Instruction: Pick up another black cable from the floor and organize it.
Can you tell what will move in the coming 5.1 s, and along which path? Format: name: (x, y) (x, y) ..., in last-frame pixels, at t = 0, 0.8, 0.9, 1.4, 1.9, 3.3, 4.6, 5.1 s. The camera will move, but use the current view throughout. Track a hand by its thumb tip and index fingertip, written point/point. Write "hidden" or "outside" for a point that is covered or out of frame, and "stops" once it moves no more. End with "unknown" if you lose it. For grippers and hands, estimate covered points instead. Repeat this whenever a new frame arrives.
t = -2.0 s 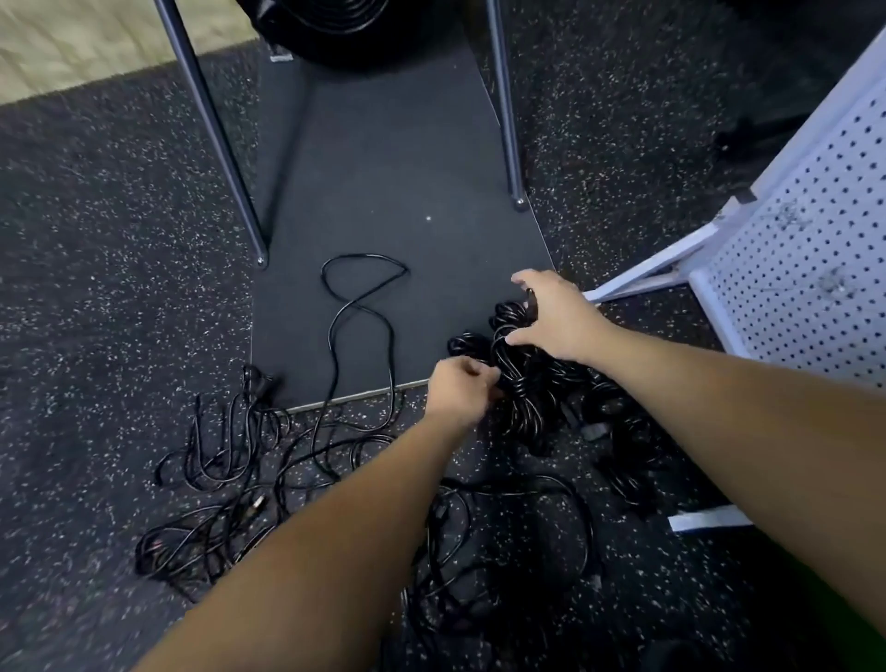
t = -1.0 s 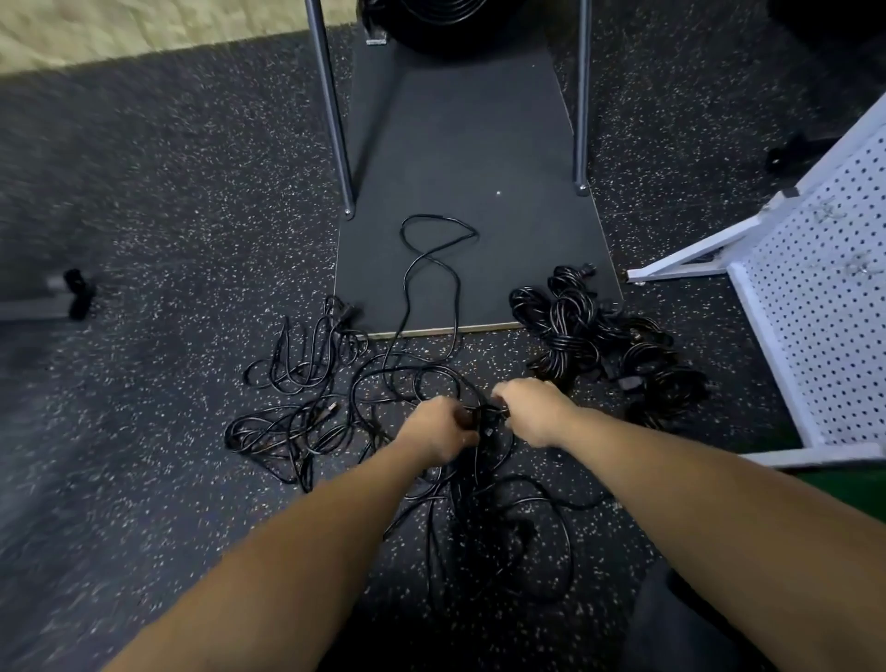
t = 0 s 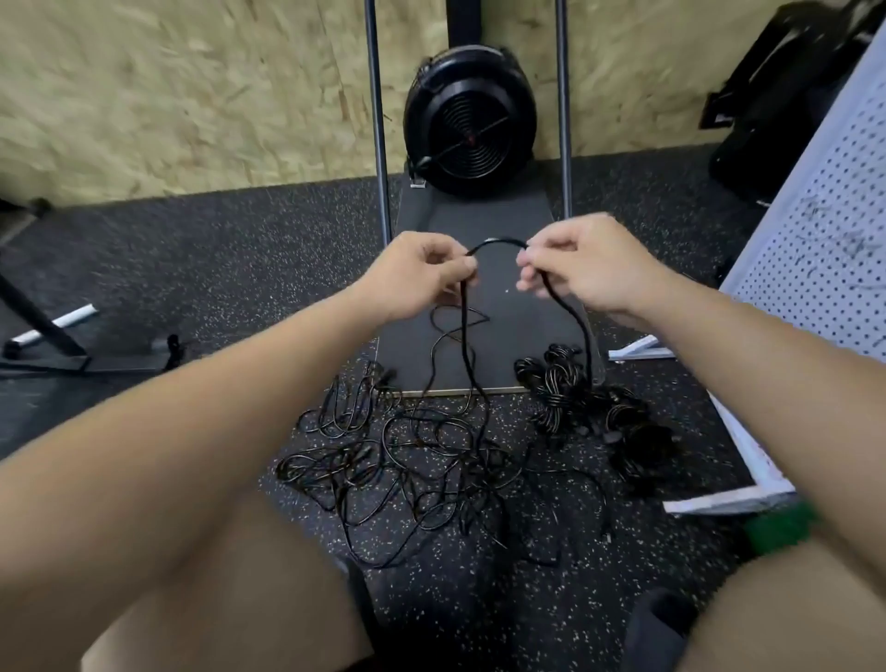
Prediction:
black power cable: (497, 241) (536, 239) (533, 236) (470, 264) (506, 287) (443, 292) (465, 274) (419, 283)
left hand: (471, 264)/(468, 280) (555, 347)/(565, 344) (549, 334)/(556, 342) (455, 235)/(453, 227) (481, 320)/(501, 306) (432, 222)/(437, 235) (455, 325)/(458, 337) (399, 228)/(409, 238)
right hand: (528, 259)/(523, 270) (548, 157)/(536, 161) (549, 146)/(529, 154) (480, 351)/(465, 331) (513, 233)/(503, 238) (460, 351)/(452, 338) (528, 177)/(512, 203) (430, 333)/(422, 316)

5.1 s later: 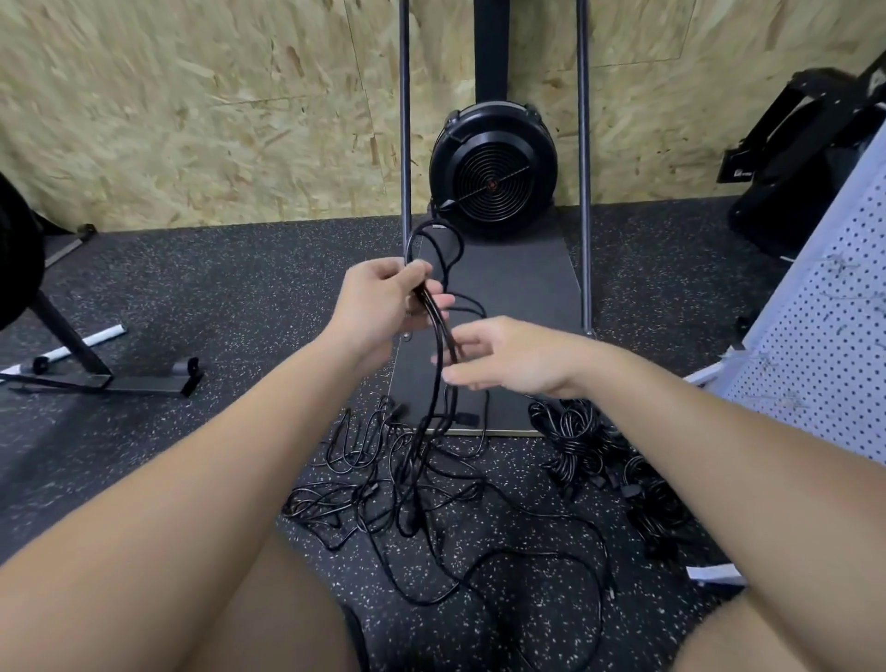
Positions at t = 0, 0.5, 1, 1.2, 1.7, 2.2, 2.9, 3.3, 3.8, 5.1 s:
black power cable: (438, 324) (494, 330) (473, 334) (468, 330) (493, 338) (502, 334) (499, 318) (452, 324) (471, 311) (505, 315)
left hand: (421, 271)/(431, 280) (477, 361)/(494, 351) (485, 304)/(479, 323) (477, 293)/(476, 315) (493, 337)/(495, 347) (478, 336)/(476, 347) (498, 376)/(502, 384) (455, 290)/(463, 292) (468, 284)/(497, 311) (457, 340)/(482, 325)
right hand: (446, 374)/(439, 357) (494, 266)/(483, 285) (477, 289)/(471, 305) (478, 336)/(471, 331) (495, 319)/(493, 322) (512, 293)/(501, 301) (510, 259)/(498, 274) (479, 366)/(463, 361) (481, 302)/(469, 311) (513, 276)/(499, 290)

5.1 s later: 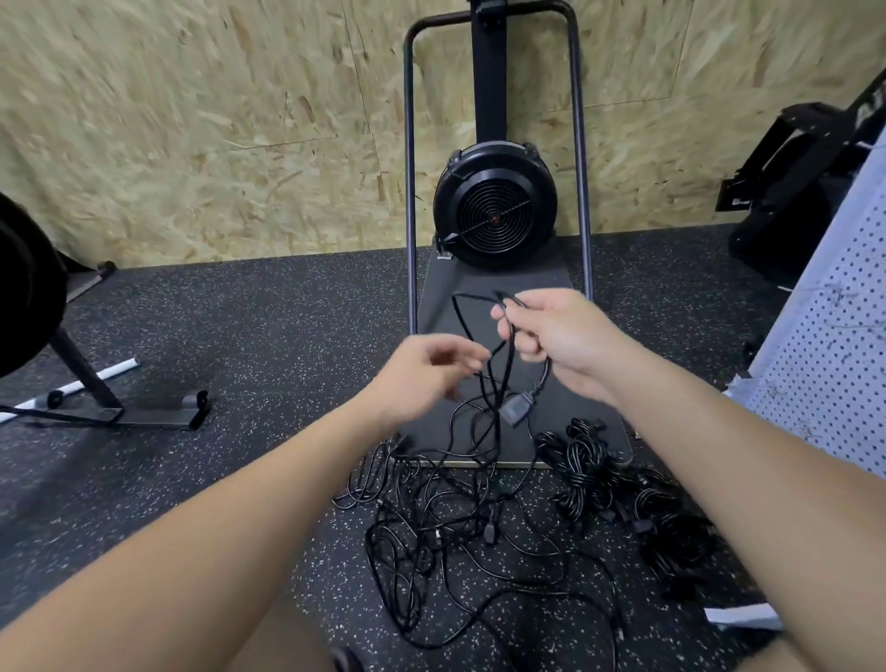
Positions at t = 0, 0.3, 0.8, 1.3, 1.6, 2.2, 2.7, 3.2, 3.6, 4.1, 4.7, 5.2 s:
black power cable: (504, 349) (500, 337) (464, 373) (502, 378) (520, 349) (469, 376) (485, 377) (522, 350) (515, 360) (471, 357) (512, 349) (540, 338)
left hand: (457, 374)/(482, 360) (500, 425)/(499, 439) (465, 332)/(477, 346) (460, 405)/(482, 404) (460, 426)/(457, 437) (471, 327)/(482, 341) (443, 348)/(458, 329) (457, 454)/(480, 454) (469, 391)/(467, 403) (476, 316)/(477, 324) (437, 390)/(481, 358) (479, 462)/(469, 450)
right hand: (511, 312)/(498, 325) (528, 267)/(509, 272) (480, 391)/(465, 389) (494, 333)/(497, 354) (540, 280)/(535, 288) (476, 398)/(483, 379) (475, 348)/(473, 363) (526, 280)/(520, 292) (550, 345)/(551, 337) (471, 403)/(470, 399) (519, 294)/(518, 300) (547, 269)/(542, 276)

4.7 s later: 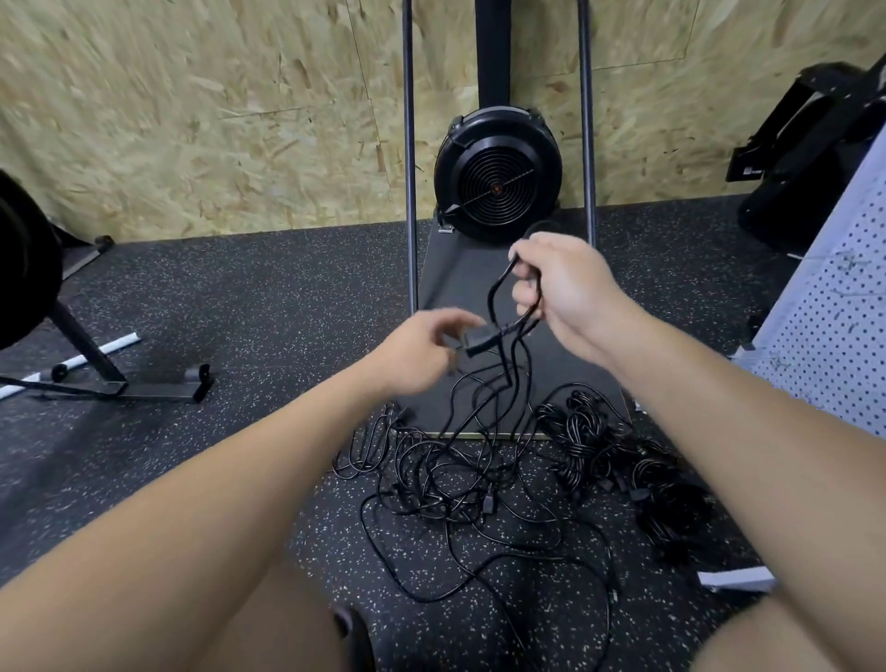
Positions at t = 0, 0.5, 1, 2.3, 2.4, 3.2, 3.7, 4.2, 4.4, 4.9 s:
black power cable: (512, 316) (541, 304) (551, 284) (534, 323) (529, 325) (527, 199) (522, 261) (522, 301) (525, 304) (532, 313)
left hand: (436, 358)/(480, 327) (479, 431)/(469, 419) (564, 402)/(553, 419) (526, 320)/(526, 342) (522, 319)/(519, 341) (468, 252)/(483, 290) (500, 285)/(522, 316) (519, 311)/(538, 340) (534, 309)/(544, 357) (536, 330)/(534, 369)
right hand: (520, 259)/(518, 265) (550, 233)/(544, 239) (564, 198)/(553, 201) (549, 312)/(542, 318) (544, 311)/(538, 315) (571, 177)/(568, 208) (531, 248)/(531, 267) (532, 250)/(512, 268) (547, 218)/(539, 250) (543, 222)/(537, 252)

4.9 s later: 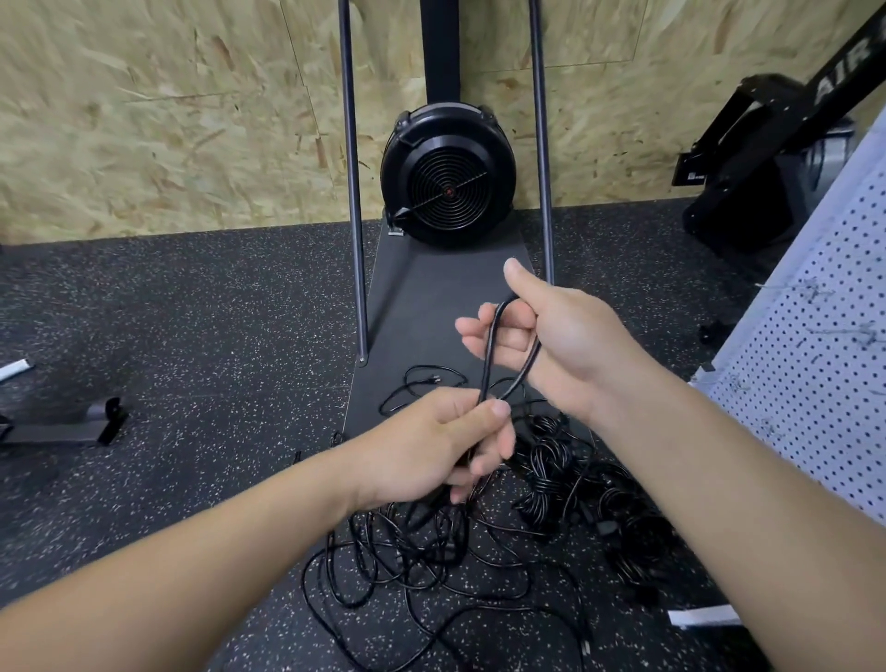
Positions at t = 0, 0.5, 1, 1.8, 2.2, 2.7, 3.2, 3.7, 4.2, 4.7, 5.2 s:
black power cable: (496, 381) (431, 333) (354, 364) (446, 373) (423, 343) (468, 374) (493, 383) (496, 371) (401, 352) (352, 327) (463, 364)
left hand: (501, 401)/(501, 451) (446, 330)/(454, 366) (345, 301)/(351, 323) (453, 335)/(441, 412) (416, 311)/(440, 358) (505, 392)/(485, 415) (528, 415)/(530, 447) (510, 376)/(501, 424) (405, 306)/(413, 339) (351, 311)/(356, 348) (454, 359)/(470, 406)
right hand: (507, 267)/(500, 304) (486, 331)/(448, 377) (398, 468)/(404, 483) (431, 381)/(489, 403) (466, 377)/(474, 413) (497, 299)/(485, 337) (506, 311)/(496, 319) (523, 303)/(508, 302) (478, 467)/(433, 447) (454, 433)/(458, 447) (453, 397)/(479, 403)

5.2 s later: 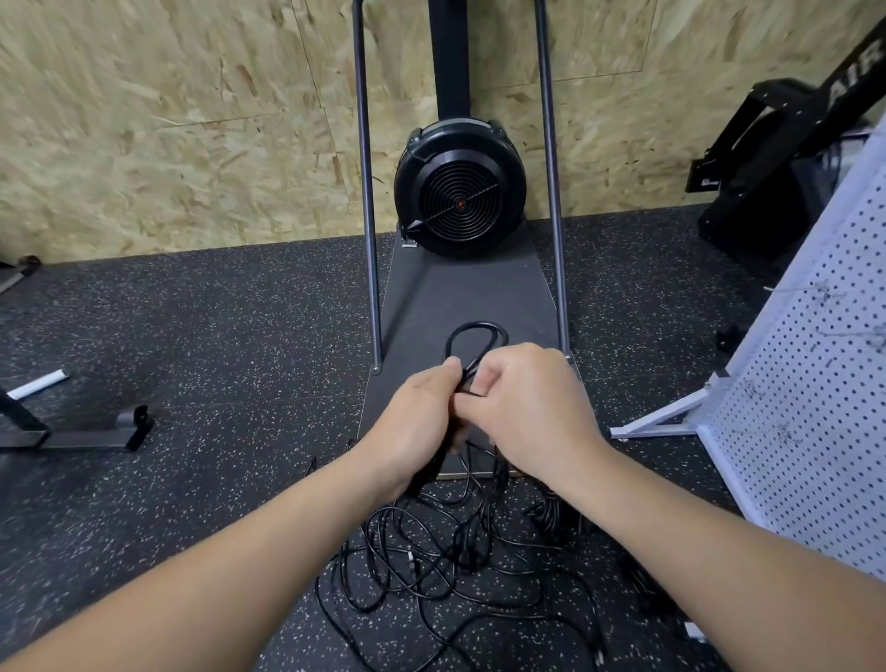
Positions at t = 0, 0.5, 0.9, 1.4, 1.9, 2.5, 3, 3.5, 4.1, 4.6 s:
black power cable: (467, 367) (433, 351) (415, 341) (483, 366) (478, 375) (469, 372) (419, 317) (355, 301) (456, 357) (440, 358)
left hand: (458, 362)/(474, 407) (424, 330)/(428, 375) (467, 351)/(435, 360) (516, 389)/(499, 378) (517, 400)/(506, 434) (501, 398)/(482, 431) (446, 317)/(456, 343) (379, 293)/(383, 319) (470, 331)/(464, 399) (467, 397)/(453, 385)
right hand: (457, 399)/(483, 404) (459, 424)/(459, 428) (489, 350)/(481, 374) (524, 309)/(520, 316) (512, 321)/(479, 307) (517, 308)/(480, 307) (480, 383)/(447, 386) (473, 462)/(473, 466) (449, 382)/(507, 407) (483, 389)/(485, 405)

